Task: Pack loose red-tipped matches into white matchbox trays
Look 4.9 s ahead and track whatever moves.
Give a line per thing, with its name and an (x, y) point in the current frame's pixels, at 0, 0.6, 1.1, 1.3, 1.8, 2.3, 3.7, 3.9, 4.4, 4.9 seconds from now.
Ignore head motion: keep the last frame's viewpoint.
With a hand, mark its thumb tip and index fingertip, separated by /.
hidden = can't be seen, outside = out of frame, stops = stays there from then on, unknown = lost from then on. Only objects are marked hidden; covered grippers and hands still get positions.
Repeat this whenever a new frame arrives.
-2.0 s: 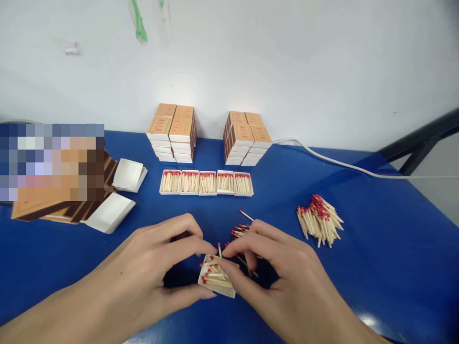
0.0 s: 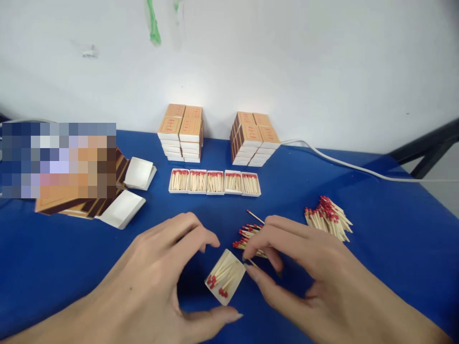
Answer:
white matchbox tray: (225, 277) (234, 269) (223, 265) (221, 260) (225, 256) (225, 249) (226, 252) stops
few red-tipped matches: hidden hidden hidden hidden hidden hidden (256, 218) (255, 216) (266, 220) (268, 222)
left hand: (229, 299)/(222, 252) (210, 269)/(224, 235) (212, 271)/(227, 240) (209, 255)/(224, 245) (209, 251)/(221, 242) (214, 247)/(214, 240) (218, 253)/(224, 241) stops
right hand: (255, 262)/(253, 271) (241, 277)/(236, 263) (232, 270)/(224, 257) (230, 267)/(226, 250) (264, 225)/(256, 215) (261, 226)/(252, 217) (269, 215)/(267, 219) (266, 214)/(264, 220) (279, 218)/(277, 228) (273, 224)/(272, 225)

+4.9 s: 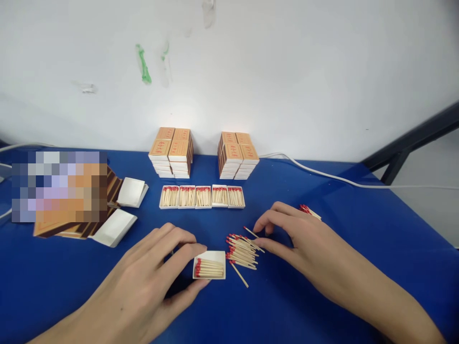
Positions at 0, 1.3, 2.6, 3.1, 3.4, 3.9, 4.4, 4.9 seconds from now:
white matchbox tray: (209, 266) (208, 266) (209, 267) (214, 282) (216, 282) (216, 277) (205, 250) (205, 247)
few red-tipped matches: (252, 233) (255, 229) (248, 228) (214, 271) (219, 276) hidden hidden hidden
left hand: (202, 267)/(207, 255) (199, 269)/(205, 256) (200, 269)/(207, 256) (204, 278)/(210, 276) (207, 277)/(209, 275) (205, 275)/(209, 273) (196, 256)/(196, 247) (193, 254)/(190, 251)
right hand: (256, 235)/(256, 236) (260, 226)/(267, 233) (253, 229)/(260, 238) (221, 268)/(223, 277) (221, 272)/(226, 278) (233, 255)/(236, 265) (233, 265)/(250, 262) (240, 265)/(248, 265)

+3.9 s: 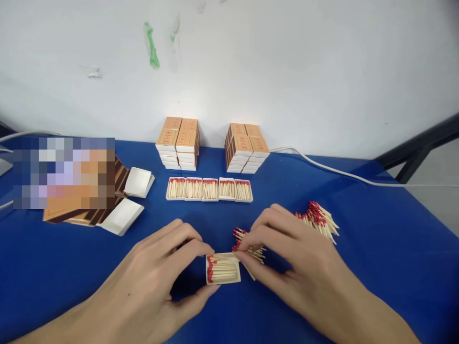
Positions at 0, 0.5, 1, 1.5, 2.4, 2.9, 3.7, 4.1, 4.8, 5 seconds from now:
white matchbox tray: (223, 269) (212, 242) (213, 239) (213, 240) (226, 276) (225, 284) (229, 287) (228, 291) (229, 282) (228, 282)
small bunch of red-tipped matches: (248, 254) (248, 254) (248, 255) (245, 255) (239, 261) (218, 275) (230, 282) hidden hidden hidden
left hand: (212, 267)/(217, 264) (203, 247)/(204, 238) (201, 245)/(198, 242) (206, 249)/(203, 241) (213, 276)/(213, 273) (210, 283)/(214, 273) (208, 291)/(217, 277) (208, 287)/(214, 280) stops
right hand: (242, 247)/(244, 258) (240, 257)/(257, 256) (246, 258)/(255, 258) (249, 256)/(260, 266) (255, 259)/(251, 268) (227, 274)/(232, 284) (225, 289)/(218, 265) (219, 289)/(215, 286) (227, 280)/(223, 283) (227, 277)/(226, 283)

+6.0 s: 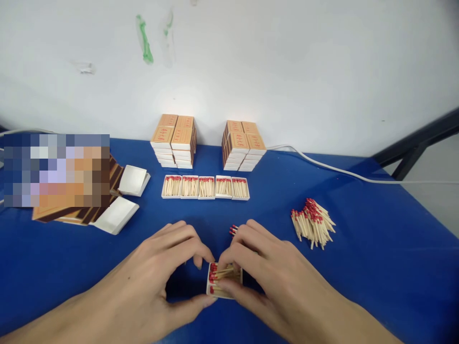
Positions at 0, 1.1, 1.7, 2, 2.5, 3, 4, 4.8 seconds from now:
white matchbox tray: (224, 281) (224, 275) (222, 271) (221, 265) (221, 266) (222, 267) stops
bunch of red-tipped matches: (234, 230) (243, 239) (242, 239) (245, 233) (220, 269) (220, 270) hidden hidden
left hand: (206, 280)/(210, 275) (204, 274)/(211, 267) (206, 266)/(212, 263) (202, 266)/(212, 255) (208, 268)/(213, 259) (206, 267)/(211, 258) (219, 286)/(218, 254) (214, 276)/(211, 279)
right hand: (219, 277)/(223, 279) (246, 233)/(245, 235) (245, 240)/(247, 246) (252, 236)/(247, 237) (223, 267)/(226, 273) (226, 270)/(226, 272) (230, 267)/(226, 266) (235, 270)/(235, 282)

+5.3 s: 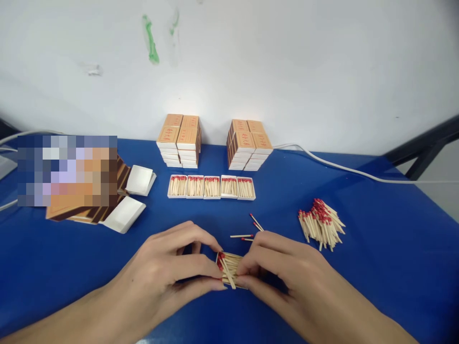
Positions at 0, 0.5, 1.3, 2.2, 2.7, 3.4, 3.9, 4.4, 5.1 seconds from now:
few red-tipped matches: (257, 223) (257, 223) (257, 223) (257, 223) (257, 223) (257, 223) (255, 225) (260, 227) (221, 268)
left hand: (220, 278)/(228, 280) (218, 278)/(222, 284) (220, 280)/(236, 271) (222, 285)/(223, 266) (223, 286)/(221, 269) (217, 278)/(224, 268) (218, 285)/(240, 275) (215, 285)/(234, 264) (215, 277)/(224, 239)
right hand: (238, 271)/(239, 283) (236, 274)/(233, 283) (242, 276)/(241, 298) (239, 274)/(233, 284) (236, 286)/(233, 295) (257, 241)/(259, 245) (260, 227)/(268, 233) (266, 231)/(271, 242) (232, 269)/(233, 277)

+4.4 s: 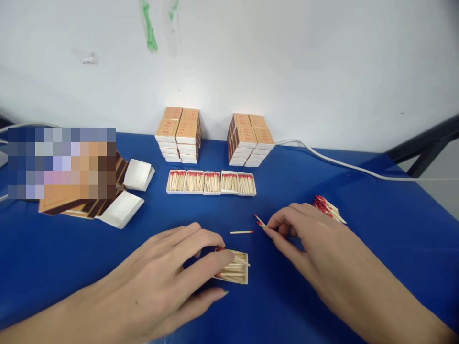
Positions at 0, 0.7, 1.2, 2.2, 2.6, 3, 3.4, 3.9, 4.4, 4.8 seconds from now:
white matchbox tray: (231, 266) (226, 265) (229, 265) (230, 266) (230, 266) (230, 266) (230, 266) (228, 264) (225, 253) (225, 249)
few red-tipped matches: (261, 223) (221, 264) hidden hidden hidden hidden hidden hidden hidden hidden
left hand: (215, 280)/(234, 259) (215, 273)/(224, 234) (217, 273)/(223, 259) (216, 270)/(236, 263) (218, 274)/(224, 262) (217, 275)/(223, 261) (217, 273)/(222, 260) (216, 272)/(220, 255) (202, 252)/(222, 229) (200, 246)/(216, 225)
right hand: (266, 227)/(271, 238) (231, 265)/(232, 273) (241, 258)/(242, 275) (246, 252)/(245, 264) (244, 251)/(243, 265) (249, 235)/(244, 240) (252, 233)/(246, 232) (235, 263)/(234, 274) (231, 284)/(219, 240) (233, 274)/(220, 228)

